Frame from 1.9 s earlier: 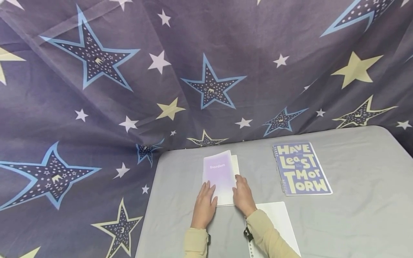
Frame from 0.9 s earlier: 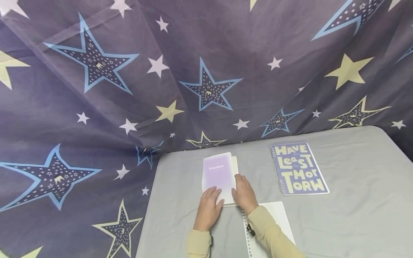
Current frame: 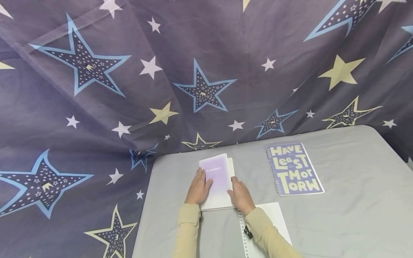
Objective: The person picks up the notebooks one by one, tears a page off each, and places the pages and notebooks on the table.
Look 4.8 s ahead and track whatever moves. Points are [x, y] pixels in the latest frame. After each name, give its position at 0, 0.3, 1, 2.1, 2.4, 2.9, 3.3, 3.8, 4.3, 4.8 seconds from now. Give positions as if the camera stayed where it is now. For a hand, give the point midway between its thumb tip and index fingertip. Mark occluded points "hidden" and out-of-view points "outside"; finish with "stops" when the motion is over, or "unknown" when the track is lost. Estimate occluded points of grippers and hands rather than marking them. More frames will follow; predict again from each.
left hand: [202, 174] [203, 173] [196, 167] [196, 172] [197, 170] [199, 170] [199, 171] [198, 172] [207, 182] [218, 197]
right hand: [224, 183] [224, 183] [224, 184] [227, 189] [228, 188] [229, 189] [232, 190] [230, 187] [233, 190] [235, 192]

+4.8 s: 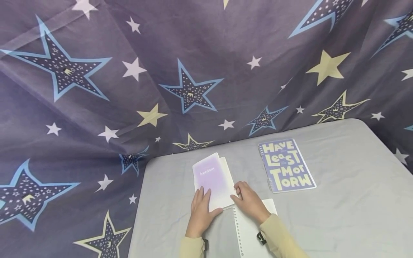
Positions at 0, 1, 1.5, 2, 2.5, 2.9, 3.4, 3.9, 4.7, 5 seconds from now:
left hand: [211, 197] [217, 200] [201, 204] [200, 202] [197, 202] [209, 198] [243, 193] [262, 189] [274, 184] [274, 184]
right hand: [227, 191] [231, 199] [231, 202] [234, 200] [234, 200] [247, 192] [272, 182] [298, 180] [303, 182] [304, 181]

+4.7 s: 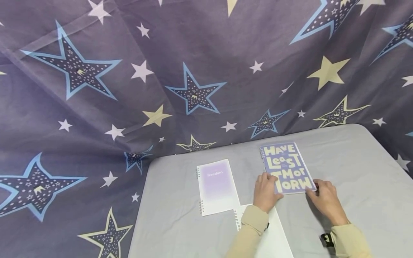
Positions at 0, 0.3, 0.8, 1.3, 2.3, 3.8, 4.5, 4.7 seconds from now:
blue notebook with yellow lettering: [287, 168] [288, 167] [287, 168] [287, 168] [282, 166] [269, 171] [266, 170] [266, 170]
left hand: [274, 186] [274, 186] [273, 184] [273, 185] [273, 184] [249, 172] [234, 180] [232, 184]
right hand: [303, 185] [304, 184] [306, 179] [302, 174] [281, 172] [256, 183] [253, 188] [253, 189]

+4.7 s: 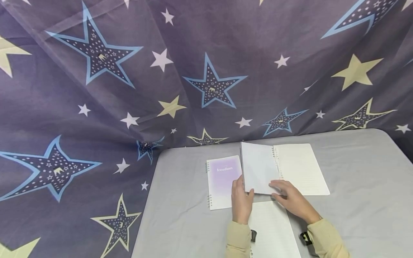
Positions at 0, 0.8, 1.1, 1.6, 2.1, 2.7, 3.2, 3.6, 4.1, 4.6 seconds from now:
left hand: [243, 181] [242, 185] [242, 186] [269, 188] [268, 189] [268, 190] [268, 188] [268, 187] [269, 175] [273, 174]
right hand: [265, 188] [274, 165] [276, 157] [277, 154] [278, 155] [290, 149] [299, 149] [299, 150] [296, 154] [287, 166]

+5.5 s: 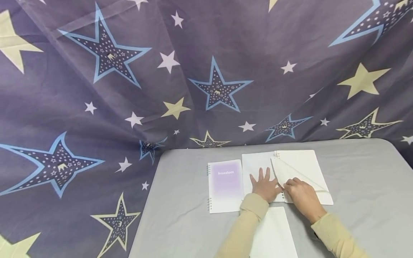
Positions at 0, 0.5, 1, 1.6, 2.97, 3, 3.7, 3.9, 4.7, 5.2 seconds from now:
left hand: [277, 181] [276, 181] [276, 181] [276, 181] [277, 182] [277, 182] [276, 170] stops
right hand: [281, 186] [283, 186] [280, 188] [286, 192] [286, 187] [286, 186] [292, 179] [291, 178] [293, 180] [294, 184]

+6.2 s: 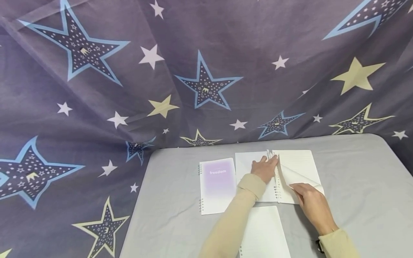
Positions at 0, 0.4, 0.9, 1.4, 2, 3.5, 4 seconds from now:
white lined notebook page: [297, 178] [296, 178] [297, 180] [295, 191] [294, 203] hidden [293, 242]
left hand: [271, 163] [272, 163] [270, 166] [268, 163] [271, 171] [272, 178] [273, 179]
right hand: [286, 188] [287, 187] [285, 192] [290, 210] [298, 222] unknown

